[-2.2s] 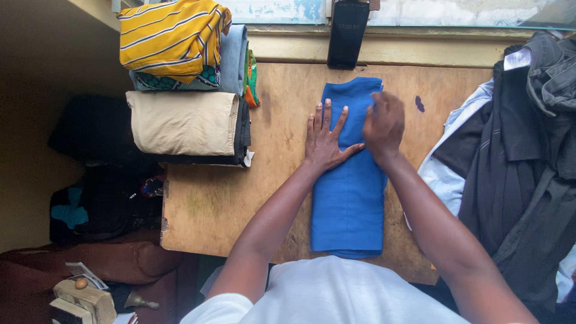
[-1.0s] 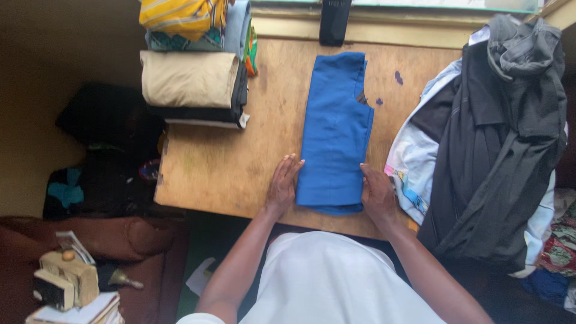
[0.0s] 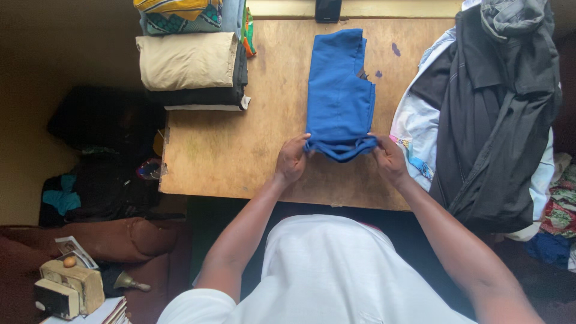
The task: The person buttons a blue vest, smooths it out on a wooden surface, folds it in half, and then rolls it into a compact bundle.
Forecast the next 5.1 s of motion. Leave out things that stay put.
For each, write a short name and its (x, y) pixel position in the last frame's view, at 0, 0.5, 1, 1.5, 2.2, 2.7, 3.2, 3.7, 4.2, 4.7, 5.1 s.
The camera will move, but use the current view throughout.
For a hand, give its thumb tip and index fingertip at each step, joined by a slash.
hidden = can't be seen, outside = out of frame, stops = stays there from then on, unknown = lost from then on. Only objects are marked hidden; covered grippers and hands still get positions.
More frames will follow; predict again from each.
blue vest: (340, 99) (334, 98) (334, 99) (333, 98) (335, 97) (334, 96) (340, 104) (341, 110) stops
left hand: (309, 149)/(309, 141) (301, 130)/(301, 139) (302, 128)/(300, 132) (311, 133)/(301, 120) (322, 158)/(313, 118) (318, 156)/(311, 118) (312, 132)/(312, 128) (310, 119)/(307, 130) (308, 124)/(303, 123) (328, 131)/(318, 111) (327, 148)/(318, 110)
right hand: (377, 149)/(370, 136) (356, 162)/(366, 137) (369, 134)/(369, 143) (365, 136)/(372, 129) (344, 158)/(356, 120) (367, 152)/(358, 131) (370, 130)/(372, 131) (369, 124)/(374, 125) (369, 125)/(371, 129) (348, 134)/(354, 115) (340, 153)/(357, 117)

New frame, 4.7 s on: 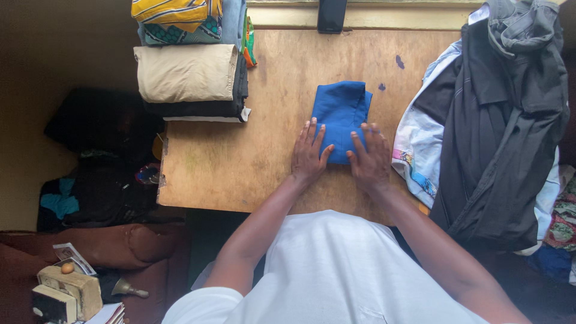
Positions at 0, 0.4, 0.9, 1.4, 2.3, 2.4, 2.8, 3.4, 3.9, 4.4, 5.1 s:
blue vest: (341, 123) (344, 126) (344, 126) (345, 143) (343, 142) (344, 142) (345, 144) (340, 156) (321, 163) (286, 161) (198, 93)
left hand: (332, 147)/(323, 125) (331, 163)/(322, 125) (324, 160)/(322, 125) (317, 131)/(309, 134) (336, 148)/(333, 124) (337, 148)/(334, 123) (334, 143)/(311, 118) (313, 142)/(310, 152) (290, 147)/(291, 145) (246, 146)/(252, 145) (142, 81)/(145, 69)
right hand: (353, 151)/(360, 132) (344, 169)/(363, 134) (371, 169)/(373, 132) (373, 133)/(375, 138) (340, 151)/(350, 128) (340, 153)/(351, 129) (351, 145)/(383, 127) (366, 147)/(378, 147) (350, 149)/(346, 151) (313, 148)/(308, 147) (207, 77)/(233, 63)

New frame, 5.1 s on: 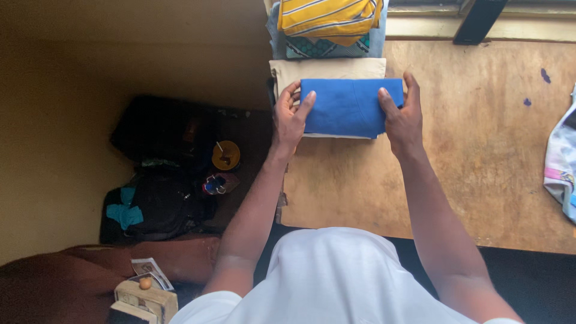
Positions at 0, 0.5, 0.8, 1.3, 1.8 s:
blue vest: (348, 107) (332, 82) stops
left hand: (311, 95)/(302, 82) (307, 70)/(290, 59) (315, 67)/(293, 48) (331, 89)/(322, 62) (317, 81)/(298, 56)
right hand: (384, 91)/(403, 77) (362, 65)/(365, 52) (364, 58)/(370, 46) (332, 88)/(343, 65) (347, 90)/(370, 65)

